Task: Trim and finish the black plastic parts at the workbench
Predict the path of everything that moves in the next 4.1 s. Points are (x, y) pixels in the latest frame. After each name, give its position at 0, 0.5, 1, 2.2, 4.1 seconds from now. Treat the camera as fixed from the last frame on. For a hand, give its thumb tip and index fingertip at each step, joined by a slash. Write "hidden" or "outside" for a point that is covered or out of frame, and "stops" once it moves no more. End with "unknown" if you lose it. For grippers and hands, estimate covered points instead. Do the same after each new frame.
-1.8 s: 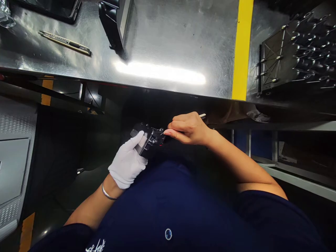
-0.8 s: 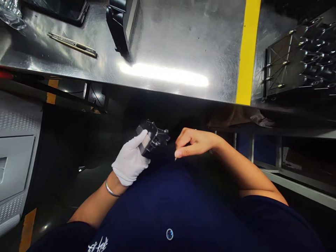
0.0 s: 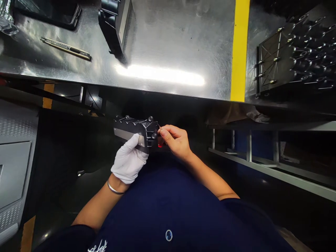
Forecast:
slim metal trimming knife: (164, 131) (172, 125) (171, 134) (173, 126) (166, 144)
left hand: (137, 136)/(135, 127) (136, 135)/(137, 125) (140, 135)/(142, 121) (136, 142)/(133, 133) unknown
right hand: (161, 131)/(157, 135) (168, 126)/(162, 130) (166, 135)/(161, 137) (169, 124)/(164, 128) (159, 143)/(160, 151)

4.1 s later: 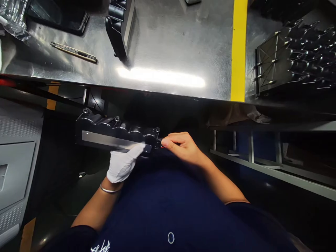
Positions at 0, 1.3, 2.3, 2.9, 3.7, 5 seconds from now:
black ribbed plastic housing: hidden (127, 136) (142, 138) (159, 136) (154, 159) (155, 158)
slim metal trimming knife: (169, 142) (182, 139) (190, 134) (182, 143) (175, 148) (169, 145)
right hand: (162, 142)/(162, 150) (163, 134)/(163, 137) (169, 150)/(175, 149) (162, 154)/(157, 132) (171, 147)/(159, 141) (165, 143)/(166, 150)

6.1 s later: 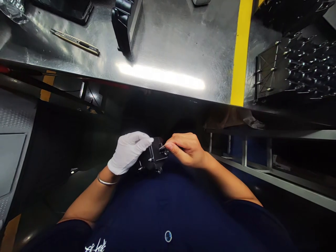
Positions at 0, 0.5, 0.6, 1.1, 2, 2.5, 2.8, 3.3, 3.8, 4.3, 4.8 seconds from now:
black ribbed plastic housing: (154, 155) (154, 156) (154, 154) (152, 148) (147, 145) (147, 145) (151, 144) (152, 145) (158, 105) (140, 13) (140, 13)
black ribbed plastic housing: (270, 71) (270, 71) (270, 71) (270, 71) (270, 71) (270, 71) (270, 71) (270, 71) (270, 71) (270, 71) (276, 67)
slim metal trimming knife: (171, 145) (176, 146) (178, 145) (175, 141) (182, 135) (179, 139) (174, 143) (177, 144) (179, 112) outside (324, 62)
left hand: (152, 139)/(150, 144) (154, 139)/(151, 145) (153, 138)/(151, 143) (149, 129)/(146, 138) (149, 129)/(150, 129) (144, 121)/(144, 135) (147, 125)/(145, 136) (146, 128)/(145, 135) (131, 96)/(135, 95) (124, 108)/(130, 108) (146, 113)/(148, 114)
right hand: (167, 146)/(168, 153) (161, 167)/(170, 156) (159, 163)/(175, 157) (158, 150)/(170, 147) (167, 132)/(166, 136) (167, 138)/(165, 143) (167, 145)/(168, 152) (166, 162)/(172, 152) (161, 113)/(164, 92) outside (297, 60)/(307, 61)

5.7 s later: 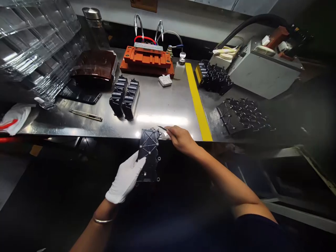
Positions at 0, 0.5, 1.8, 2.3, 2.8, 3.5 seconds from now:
slim metal trimming knife: (171, 133) (176, 132) (178, 141) (180, 142) (181, 148) (179, 148)
right hand: (167, 132)/(163, 131) (160, 130)/(165, 134) (161, 144)/(168, 147) (161, 144)/(168, 147) (162, 145)/(168, 148) (164, 146)/(166, 149)

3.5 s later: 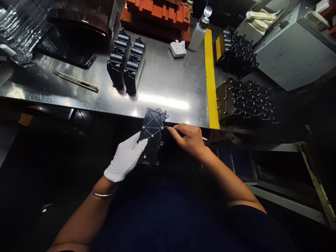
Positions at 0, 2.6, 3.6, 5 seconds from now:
black ribbed plastic housing: (152, 136) (129, 168) hidden (118, 148)
slim metal trimming knife: (186, 133) (163, 147) (152, 153) (158, 154)
left hand: (149, 139)/(149, 130) (131, 153)/(129, 147) unknown
right hand: (170, 129)/(171, 132) (156, 146)/(154, 144) (147, 153)/(145, 153) (150, 154)/(149, 153)

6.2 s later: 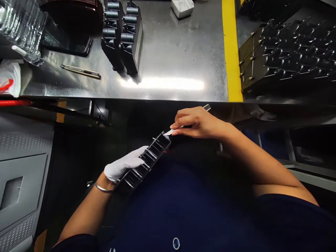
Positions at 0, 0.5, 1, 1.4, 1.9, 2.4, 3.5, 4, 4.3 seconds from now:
black ribbed plastic housing: (145, 162) (149, 160) (150, 158) (151, 157) (153, 141) (157, 145) (157, 151) stops
slim metal trimming knife: (187, 120) (178, 122) (184, 132) (180, 124) (186, 133) (188, 135) (186, 146) (183, 136) (185, 136)
left hand: (144, 160)/(155, 153) (152, 154)/(160, 150) (154, 152)/(159, 141) (154, 153)/(159, 142) (155, 153)/(138, 133) (157, 159)/(147, 136) (150, 155)/(150, 142) (154, 153)/(156, 140) (154, 150)/(157, 140)
right hand: (174, 136)/(172, 133) (171, 122)/(169, 126) (167, 130)/(169, 137) (176, 123)/(174, 128) (166, 143)/(177, 140) (167, 153)/(182, 145) (176, 154)/(192, 153) (170, 165)/(177, 146) (169, 161)/(180, 145)

